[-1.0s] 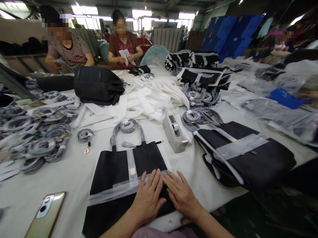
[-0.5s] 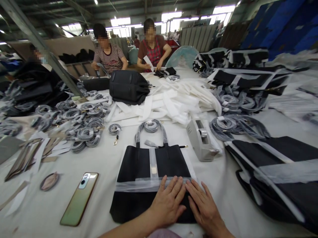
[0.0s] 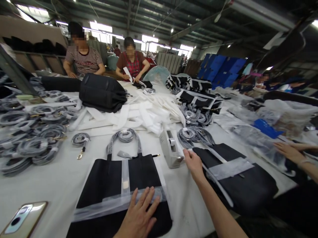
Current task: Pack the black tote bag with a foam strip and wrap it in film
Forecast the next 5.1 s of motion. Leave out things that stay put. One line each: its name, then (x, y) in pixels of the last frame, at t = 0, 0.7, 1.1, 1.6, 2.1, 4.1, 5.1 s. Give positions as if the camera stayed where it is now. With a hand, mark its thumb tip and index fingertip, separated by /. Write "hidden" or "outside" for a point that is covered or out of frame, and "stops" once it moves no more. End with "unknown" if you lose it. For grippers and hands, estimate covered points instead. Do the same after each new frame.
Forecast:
piece of clear adhesive tape: (181, 151) (182, 155) (183, 169) (185, 178) (157, 200) hidden hidden
left hand: (155, 217)/(160, 199) (155, 216)/(160, 198) (153, 214)/(160, 199) (154, 216)/(160, 199) (154, 215)/(159, 198) (147, 210)/(157, 199) (148, 205)/(151, 194)
right hand: (184, 150)/(182, 153) (185, 155)/(185, 159) (184, 170)/(183, 174) (186, 175)/(186, 181) (158, 199)/(165, 208) (168, 194)/(169, 180) (160, 189)/(167, 176)

